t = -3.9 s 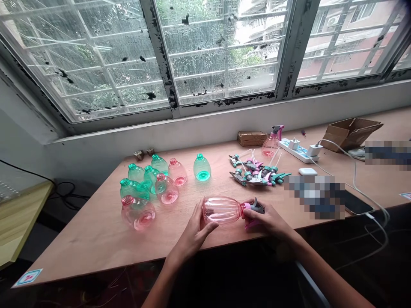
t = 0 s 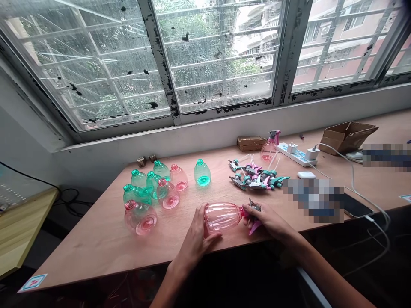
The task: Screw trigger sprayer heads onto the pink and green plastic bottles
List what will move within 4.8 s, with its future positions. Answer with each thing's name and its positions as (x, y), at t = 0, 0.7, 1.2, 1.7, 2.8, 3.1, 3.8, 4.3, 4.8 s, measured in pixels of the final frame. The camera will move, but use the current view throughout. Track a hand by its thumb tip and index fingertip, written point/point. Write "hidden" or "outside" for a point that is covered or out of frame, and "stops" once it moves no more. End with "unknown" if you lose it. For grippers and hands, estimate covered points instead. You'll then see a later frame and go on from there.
pink plastic spray bottle with trigger head: (226, 216) (293, 149) (283, 157) (277, 159) stops
green plastic bottle: (202, 174) (202, 174) (202, 174) (202, 174) (211, 179) (213, 212) (218, 216) (216, 216) (218, 214)
teal and gray trigger sprayer head: hidden hidden hidden hidden (252, 200) (262, 192) (267, 201) (250, 215) (250, 214)
left hand: (219, 233)/(209, 203) (222, 235)/(214, 205) (222, 237)/(217, 208) (223, 237)/(224, 220) (216, 180)/(209, 166) (223, 216)/(206, 195) (218, 227)/(209, 202) (217, 231)/(201, 202) (215, 227)/(197, 199)
right hand: (243, 205)/(245, 216) (306, 137)/(314, 140) (288, 139)/(294, 141) (277, 138)/(287, 139) (250, 206)/(249, 194) (262, 200)/(258, 190) (277, 199)/(264, 196) (241, 217)/(241, 211) (242, 214)/(239, 208)

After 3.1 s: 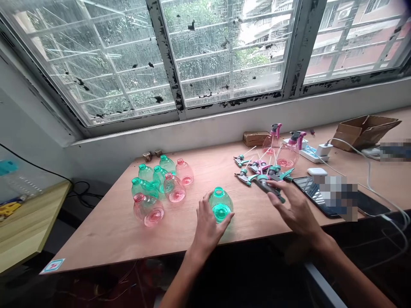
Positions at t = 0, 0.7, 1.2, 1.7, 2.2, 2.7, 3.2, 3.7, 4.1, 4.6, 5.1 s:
green plastic bottle: (220, 206) (225, 210) (223, 210) (225, 208) (227, 211) stops
teal and gray trigger sprayer head: (271, 187) (277, 196) (258, 210) (258, 209) (260, 213) stops
left hand: (230, 210)/(213, 189) (224, 220)/(216, 196) (224, 224)/(208, 196) (222, 220)/(204, 193) (223, 222)/(209, 195) (225, 225)/(209, 195) stops
right hand: (271, 196)/(266, 185) (288, 194)/(274, 191) (249, 212)/(248, 206) (249, 209)/(246, 203) (250, 213)/(249, 209) stops

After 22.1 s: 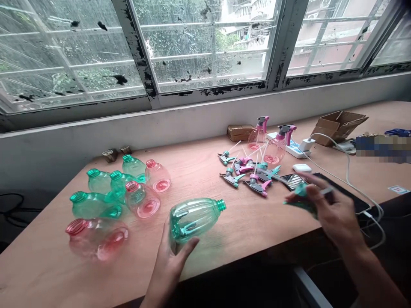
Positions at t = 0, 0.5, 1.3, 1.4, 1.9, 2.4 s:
green plastic bottle: (195, 217) (201, 220) (203, 222) (202, 222) (178, 216) (177, 217)
teal and gray trigger sprayer head: (307, 195) (319, 185) (329, 190) (324, 196) (255, 220) (263, 217)
left hand: (195, 233)/(179, 209) (199, 237)/(180, 208) (200, 240)/(181, 209) (199, 239)/(181, 209) (168, 227)/(176, 216) (168, 227)/(174, 217)
right hand: (301, 187)/(294, 176) (313, 183)/(318, 178) (316, 189)/(322, 182) (308, 196)/(313, 188) (246, 210)/(244, 211) (252, 208)/(249, 209)

